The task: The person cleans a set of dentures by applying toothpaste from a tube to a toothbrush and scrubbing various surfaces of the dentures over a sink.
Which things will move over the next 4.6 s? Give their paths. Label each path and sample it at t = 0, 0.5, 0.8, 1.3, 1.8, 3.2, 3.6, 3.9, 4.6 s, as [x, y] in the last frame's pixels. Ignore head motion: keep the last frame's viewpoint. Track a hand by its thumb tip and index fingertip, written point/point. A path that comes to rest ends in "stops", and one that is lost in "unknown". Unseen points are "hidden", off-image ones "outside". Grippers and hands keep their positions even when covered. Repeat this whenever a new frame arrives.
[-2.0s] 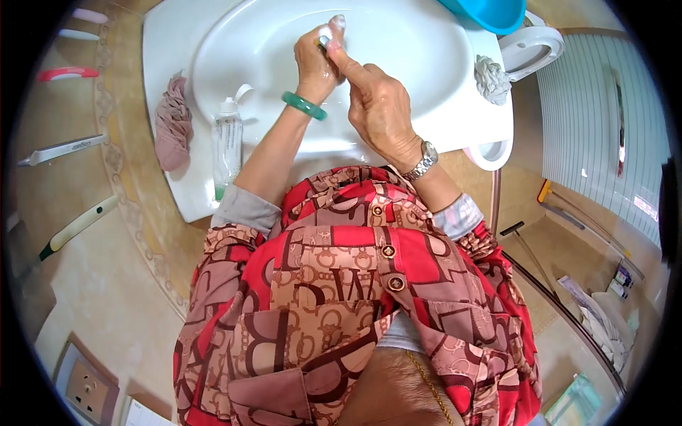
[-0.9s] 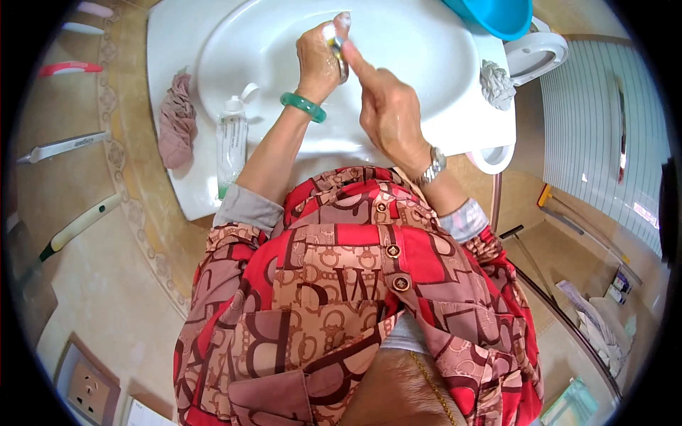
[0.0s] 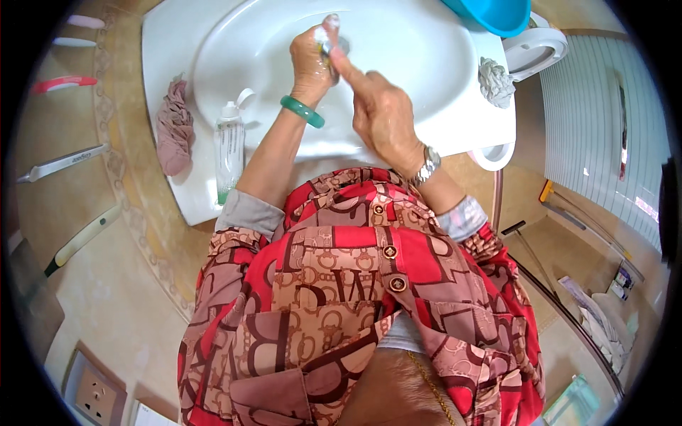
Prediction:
silver bangle: [322, 37] [330, 39] [337, 42] [320, 50] [334, 47] [339, 68] [330, 44] stops
grey toothbrush with yellow bristles: [328, 50] [320, 45] [320, 49] [357, 61] [368, 69] [337, 54] [342, 56] [342, 56] [337, 61]
left hand: [335, 18]/[329, 50] [341, 21]/[332, 53] [345, 21]/[334, 50] [330, 18]/[328, 39] [339, 17]/[341, 37] [335, 26]/[334, 48] stops
right hand: [364, 96]/[336, 56] [355, 91]/[327, 52] [359, 94]/[332, 56] [342, 83]/[342, 72] [342, 85]/[346, 81] [369, 100]/[345, 59] stops

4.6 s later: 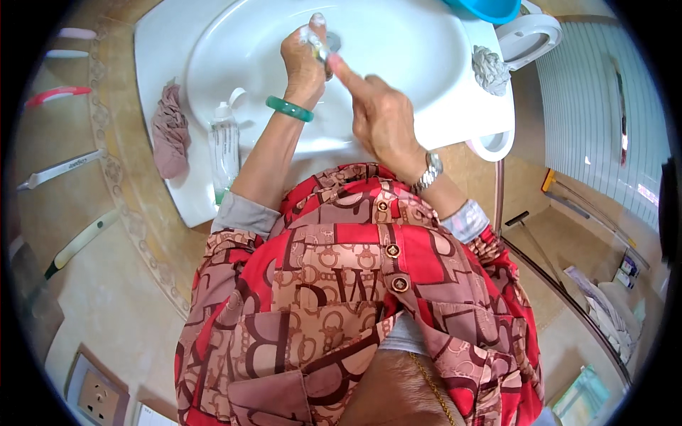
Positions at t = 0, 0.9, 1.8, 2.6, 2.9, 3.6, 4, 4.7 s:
silver bangle: [313, 42] [330, 60] [336, 63] [315, 45] [328, 60] [337, 64] [305, 47] [274, 58]
grey toothbrush with yellow bristles: [324, 55] [327, 45] [329, 33] [324, 64] [320, 44] [328, 36] [365, 78] [328, 103]
left hand: [323, 19]/[326, 45] [330, 21]/[329, 50] [329, 20]/[332, 44] [324, 16]/[324, 42] [331, 18]/[327, 43] [337, 21]/[337, 40] [307, 32]/[297, 46] [281, 51]/[277, 57]
right hand: [364, 94]/[335, 55] [364, 90]/[334, 50] [362, 88]/[337, 44] [359, 99]/[332, 58] [357, 92]/[330, 50] [361, 81]/[343, 43] [375, 105]/[371, 73] [344, 122]/[337, 91]

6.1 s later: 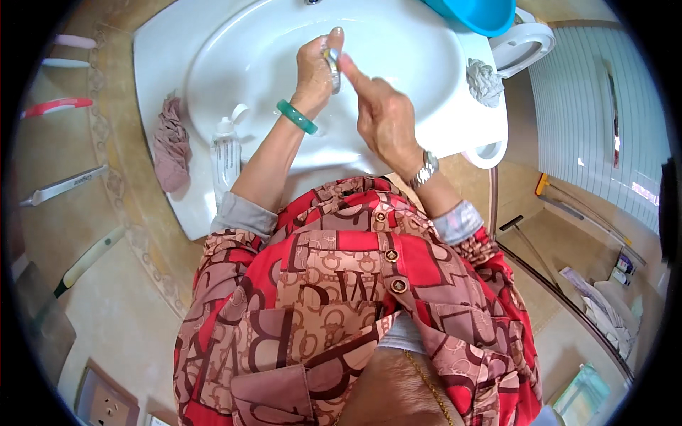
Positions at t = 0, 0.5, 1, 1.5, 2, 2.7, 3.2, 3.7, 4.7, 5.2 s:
silver bangle: [334, 71] [329, 63] [319, 60] [308, 43] [331, 17] [253, 31] [245, 36] [283, 48] [326, 41] [306, 45]
grey toothbrush with yellow bristles: [335, 56] [326, 54] [325, 78] [336, 40] [375, 35] [350, 22] [317, 47] [289, 54] [349, 54] [310, 49]
left hand: [337, 28]/[332, 59] [334, 30]/[331, 61] [331, 25]/[327, 56] [315, 10]/[320, 23] [307, 4]/[326, 4] [235, 10]/[252, 28] [219, 25]/[242, 31] [259, 25]/[280, 34] [308, 23]/[322, 34] [299, 11]/[305, 37]
right hand: [367, 98]/[343, 62] [359, 98]/[334, 61] [357, 108]/[333, 73] [328, 56]/[324, 38] [351, 32]/[354, 28] [348, 25]/[328, 13] [325, 56]/[307, 39] [324, 79]/[299, 43] [333, 63]/[331, 67] [348, 80]/[326, 43]

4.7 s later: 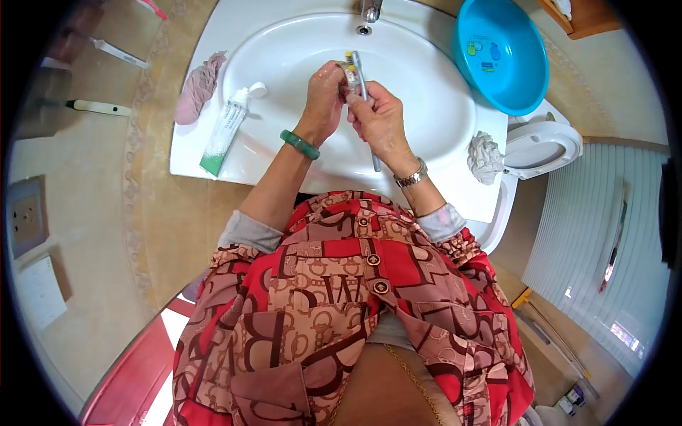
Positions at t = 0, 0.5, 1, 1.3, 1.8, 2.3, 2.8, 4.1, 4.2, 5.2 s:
silver bangle: [350, 79] [330, 78] [344, 87] [351, 96] [354, 99] [354, 99] [353, 104] [360, 110] [362, 113] [374, 98]
grey toothbrush with yellow bristles: [363, 94] [337, 79] [344, 74] [353, 81] [358, 91] [358, 105] [358, 101] [366, 95] [370, 91] [390, 122]
left hand: [341, 60]/[349, 72] [337, 48]/[332, 72] [349, 55]/[344, 81] [362, 65]/[351, 90] [367, 76]/[355, 99] [367, 78]/[355, 99] [367, 80]/[354, 101] [372, 82]/[361, 102] [374, 83]/[362, 103] [396, 76]/[373, 94]
right hand: [349, 97]/[346, 100] [356, 114]/[350, 79] [364, 126]/[350, 79] [370, 132]/[360, 86] [367, 141]/[364, 96] [371, 147]/[366, 106] [372, 145]/[366, 102] [375, 141]/[372, 99] [376, 144]/[372, 102] [390, 138]/[394, 101]

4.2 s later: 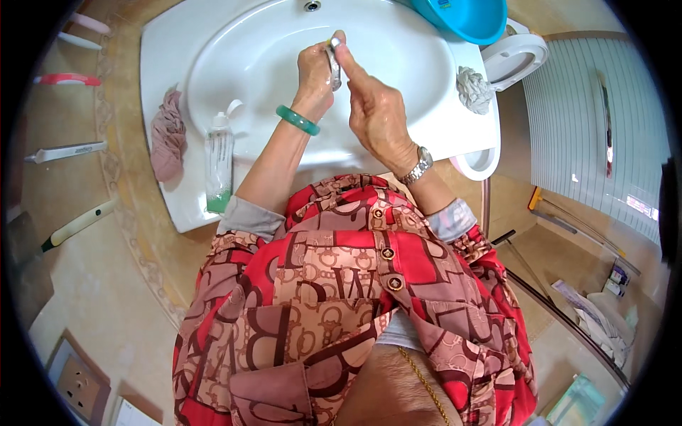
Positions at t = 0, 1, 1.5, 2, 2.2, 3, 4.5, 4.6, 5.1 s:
silver bangle: [334, 67] [343, 51] [341, 50] [352, 66] [353, 69] [357, 72] [338, 97] [338, 94] [332, 87]
grey toothbrush with yellow bristles: [336, 44] [369, 79] [371, 79] [374, 75] [376, 77] [366, 61] [335, 78] [336, 74] [332, 73]
left hand: [339, 30]/[331, 56] [365, 20]/[341, 47] [365, 21]/[347, 46] [363, 39]/[358, 56] [363, 42]/[363, 57] [369, 49]/[367, 61] [345, 76]/[344, 83] [344, 73]/[344, 81] [344, 68]/[342, 75]
right hand: [358, 101]/[342, 56] [373, 97]/[368, 54] [374, 95]/[371, 51] [376, 92]/[375, 50] [378, 93]/[377, 52] [378, 107]/[376, 67] [351, 109]/[340, 76] stops

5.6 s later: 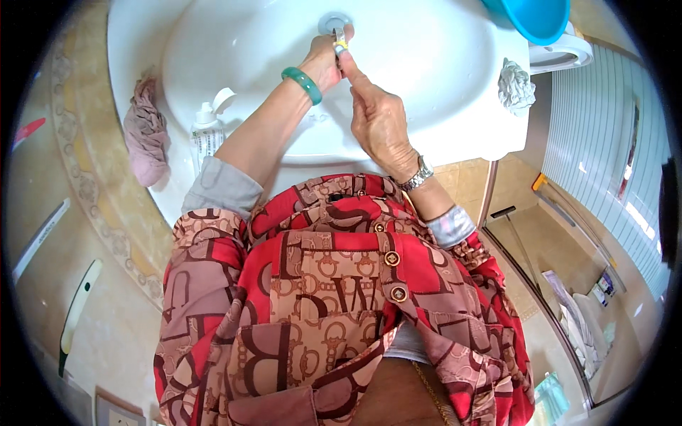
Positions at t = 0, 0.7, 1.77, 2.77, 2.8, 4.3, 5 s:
silver bangle: [339, 38] [348, 54] [336, 41] [336, 38] [340, 37] [342, 40] [330, 42]
grey toothbrush with yellow bristles: [341, 50] [353, 33] [338, 51] [343, 49] [344, 49] [359, 62] [333, 35]
left hand: [353, 31]/[353, 38] [364, 27]/[354, 43] [359, 18]/[344, 41] [358, 14]/[358, 33] [357, 13]/[355, 32] [343, 7]/[347, 19] outside/[342, 21]
right hand: [360, 90]/[350, 52] [368, 77]/[358, 40] [359, 85]/[349, 49] [366, 86]/[357, 47] [364, 91]/[356, 51] [339, 65]/[336, 58] [355, 83]/[345, 38]

